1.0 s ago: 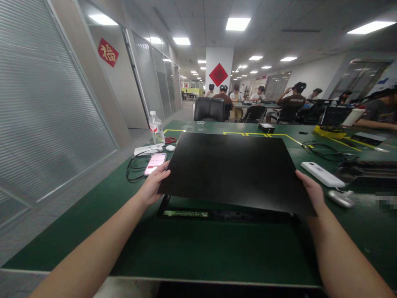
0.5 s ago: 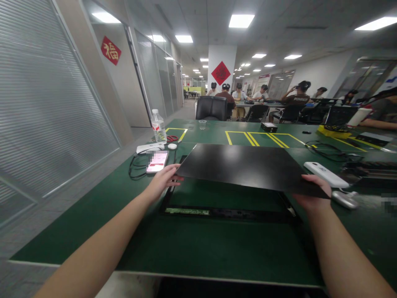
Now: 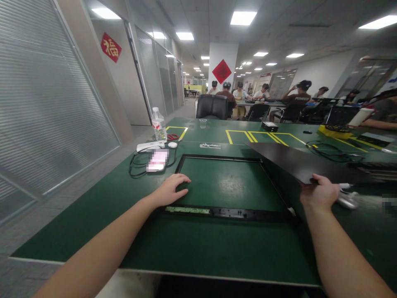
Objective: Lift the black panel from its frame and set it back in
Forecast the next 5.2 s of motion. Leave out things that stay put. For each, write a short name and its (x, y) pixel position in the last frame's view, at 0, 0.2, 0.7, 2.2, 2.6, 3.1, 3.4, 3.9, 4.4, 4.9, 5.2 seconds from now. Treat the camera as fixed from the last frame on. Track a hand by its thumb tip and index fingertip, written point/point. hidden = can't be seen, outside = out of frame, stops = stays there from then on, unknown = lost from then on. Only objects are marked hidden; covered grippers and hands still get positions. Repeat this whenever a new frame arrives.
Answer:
black flat panel: (290, 168) (311, 169) (308, 168) hidden (248, 162) (225, 167) (215, 169) (212, 171) (216, 172) (221, 175) (222, 177)
left hand: (188, 190)/(191, 184) (188, 191)/(191, 186) (189, 192)/(191, 187) (188, 185)/(189, 177) (174, 165)/(178, 166) (164, 164)/(168, 158) (159, 164)/(164, 156) (165, 165)/(168, 157) (173, 170)/(173, 161) (177, 174)/(176, 165) (179, 176)/(178, 168)

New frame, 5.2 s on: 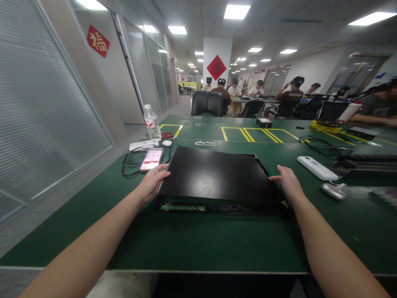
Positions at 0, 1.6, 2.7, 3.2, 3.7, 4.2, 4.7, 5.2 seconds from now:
right hand: (277, 166)/(276, 167) (268, 172)/(270, 173) (269, 174)/(268, 176) stops

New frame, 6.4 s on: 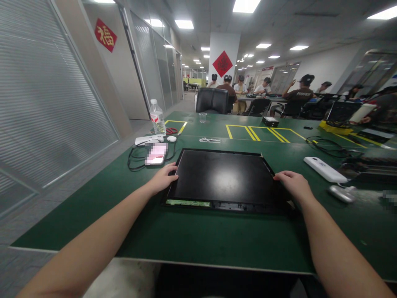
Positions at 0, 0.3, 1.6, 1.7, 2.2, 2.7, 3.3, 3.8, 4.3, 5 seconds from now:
left hand: (179, 177)/(181, 171) (179, 177)/(181, 171) (184, 188)/(185, 171) (183, 191)/(187, 174) (181, 197)/(190, 185) (181, 197)/(191, 185) (176, 174)/(168, 178) (172, 174)/(169, 179) (172, 168)/(167, 171) (175, 165)/(169, 163)

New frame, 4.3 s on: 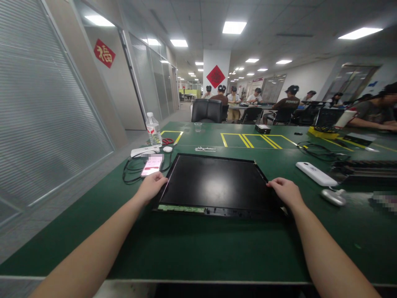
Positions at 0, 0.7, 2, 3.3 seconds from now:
left hand: (168, 179)/(163, 183) (171, 176)/(165, 174) (173, 174)/(173, 174) (174, 178)/(177, 168)

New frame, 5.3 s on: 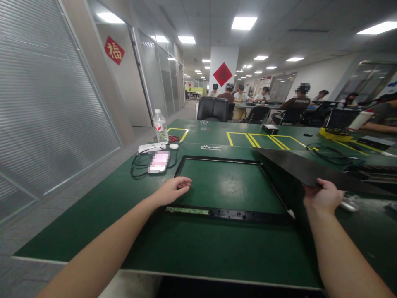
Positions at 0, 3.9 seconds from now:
black flat panel: (308, 170) (237, 172)
left hand: (191, 189)/(193, 184) (179, 168)/(185, 166)

